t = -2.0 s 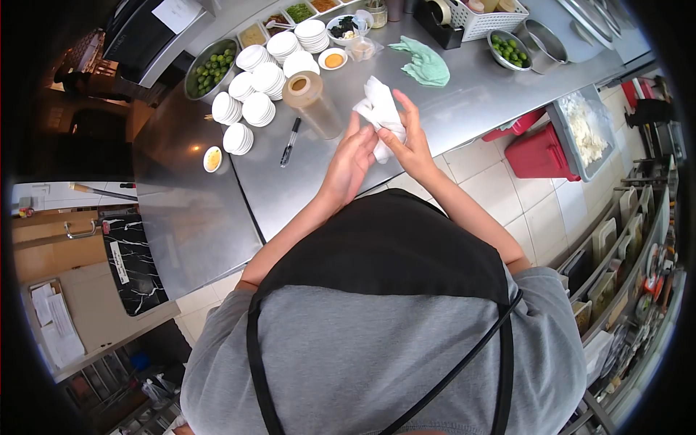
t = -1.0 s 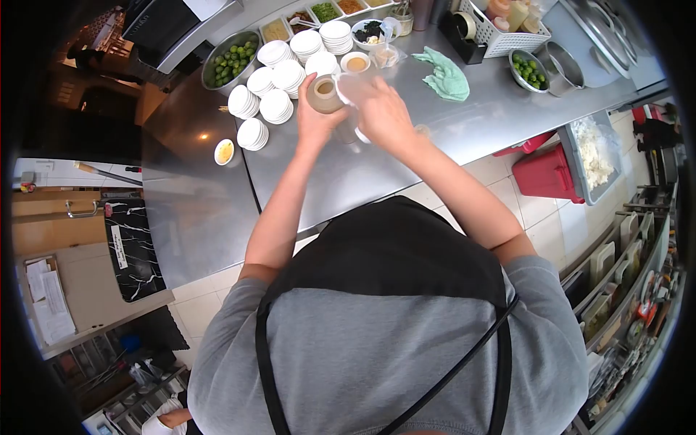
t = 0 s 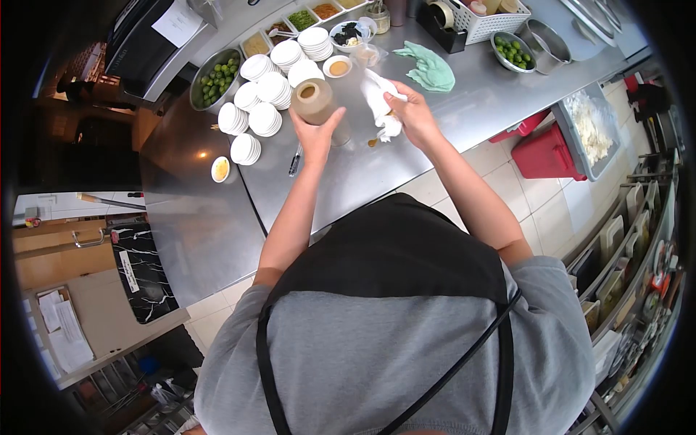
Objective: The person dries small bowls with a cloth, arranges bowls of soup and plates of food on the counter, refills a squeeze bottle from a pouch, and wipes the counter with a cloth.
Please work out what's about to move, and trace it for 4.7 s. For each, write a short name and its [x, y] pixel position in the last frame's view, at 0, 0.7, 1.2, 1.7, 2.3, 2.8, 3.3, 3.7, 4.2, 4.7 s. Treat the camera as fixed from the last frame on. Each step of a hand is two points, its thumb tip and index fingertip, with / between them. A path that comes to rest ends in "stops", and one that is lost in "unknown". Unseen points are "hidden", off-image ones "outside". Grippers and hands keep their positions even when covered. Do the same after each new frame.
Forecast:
white paper towel: [381, 104] [341, 105] [365, 120] [375, 160] [373, 125] stops
translucent squeeze bottle: [318, 108] [303, 116] [303, 119] stops
squeeze bottle cap: [410, 128] [410, 128] [410, 128] [410, 128] [410, 128] [411, 121] [284, 109] [281, 108] [285, 107] [291, 108]
left hand: [342, 112]/[305, 93] [323, 125]/[303, 104] [320, 123]/[296, 106] [318, 128]/[296, 109] [318, 129]/[296, 108] [318, 129]/[296, 108] [316, 129]/[291, 104] [316, 130]/[290, 104] [313, 131]/[286, 102] [315, 125]/[291, 104]
right hand: [386, 94]/[379, 84] [343, 87]/[333, 79] [376, 136]/[362, 121] [392, 157]/[372, 158] [386, 108]/[381, 101] [407, 124]/[402, 110] [289, 113]/[277, 108] [252, 102]/[292, 85] [290, 117]/[290, 101] [323, 56]/[338, 49]

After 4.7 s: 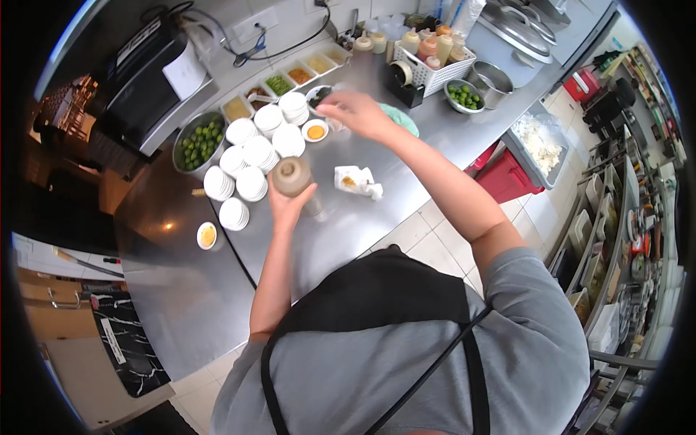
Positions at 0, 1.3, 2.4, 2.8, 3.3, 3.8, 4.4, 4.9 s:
white paper towel: [357, 182] hidden [356, 174] [343, 229] [300, 318] [309, 405] outside outside
translucent squeeze bottle: [296, 183] [454, 43] [450, 48] [450, 48] [450, 48] [450, 48] hidden hidden
squeeze bottle cap: [288, 170] [455, 33] hidden hidden hidden hidden hidden hidden
green cloth: [401, 120] [445, 139] [395, 140] [399, 129] [380, 279] [349, 182] [224, 331] [181, 361]
left hand: [314, 184]/[289, 166] [465, 49]/[449, 31] [373, 194]/[364, 199] [350, 264]/[345, 263] [316, 350]/[312, 353] [333, 415]/[334, 420] outside outside
right hand: [324, 119]/[332, 114] [457, 151]/[455, 136] [413, 161]/[403, 141] [395, 152]/[394, 125] [382, 263]/[373, 271] [373, 223]/[351, 200] [247, 349]/[227, 344] [199, 374]/[182, 368]

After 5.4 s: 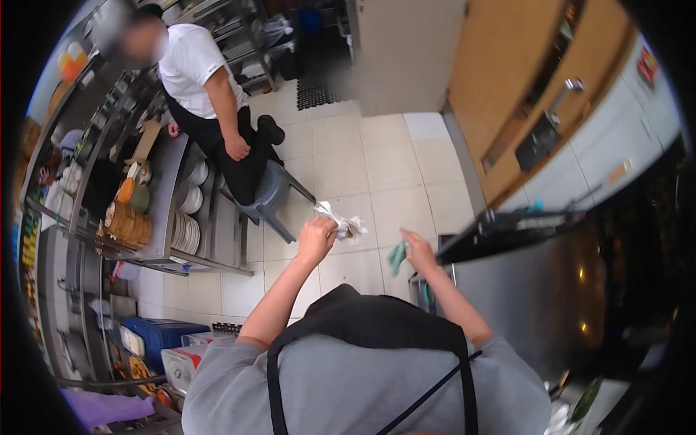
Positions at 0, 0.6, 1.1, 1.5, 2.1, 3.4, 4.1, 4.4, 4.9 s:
white paper towel: [344, 224] [318, 90] [299, 49] [273, 46] [220, 67] hidden hidden hidden hidden
green cloth: [397, 257] [364, 119] [349, 67] [342, 45] [358, 56] [344, 106] [292, 218] [318, 313] [324, 427]
left hand: [334, 233]/[334, 229] [310, 93]/[309, 92] [292, 50]/[292, 49] [266, 46]/[265, 45] [251, 65]/[250, 67] [384, 94]/[388, 97] [299, 219]/[299, 237] [340, 331]/[340, 337] outside
right hand: [411, 247]/[402, 230] [425, 145]/[432, 154] [420, 107]/[425, 107] [343, 38]/[350, 41] [359, 59]/[365, 59] [341, 117]/[343, 121] [287, 228]/[289, 245] [309, 320]/[311, 331] outside/[332, 429]

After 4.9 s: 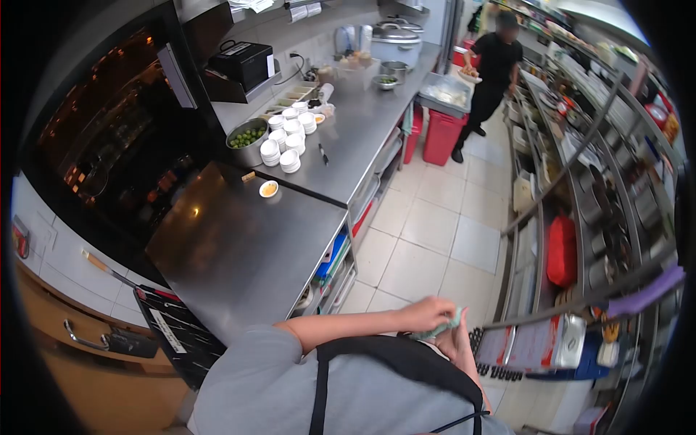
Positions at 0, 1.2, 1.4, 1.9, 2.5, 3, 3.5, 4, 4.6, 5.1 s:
green cloth: [440, 325] [361, 128] [377, 109] [414, 95] [399, 103] [382, 111] [361, 106] stops
square white plate of fried food: [469, 75] [469, 75] [469, 75] [398, 74] [383, 76] [359, 109] [347, 145] [344, 144] [345, 134] [346, 133]
wooden clothespin: [248, 176] [248, 176] [248, 176] [248, 176] [248, 176] [248, 176] hidden hidden [319, 111] [341, 122]
left hand: [447, 316]/[449, 310] [372, 105]/[371, 105] [376, 101]/[375, 102] [385, 99]/[381, 98] [376, 101]/[371, 99] [359, 121]/[349, 121] [348, 161]/[334, 159] [351, 162]/[336, 166] [346, 148]/[334, 147] [346, 144]/[338, 143]
right hand: [466, 306]/[439, 308] [364, 138]/[357, 132] [383, 117]/[378, 110] [413, 91]/[411, 90] [381, 94]/[374, 98] [371, 105]/[368, 112] [298, 116]/[290, 113] [244, 176]/[236, 181] [319, 103]/[313, 102] [340, 110]/[336, 109]

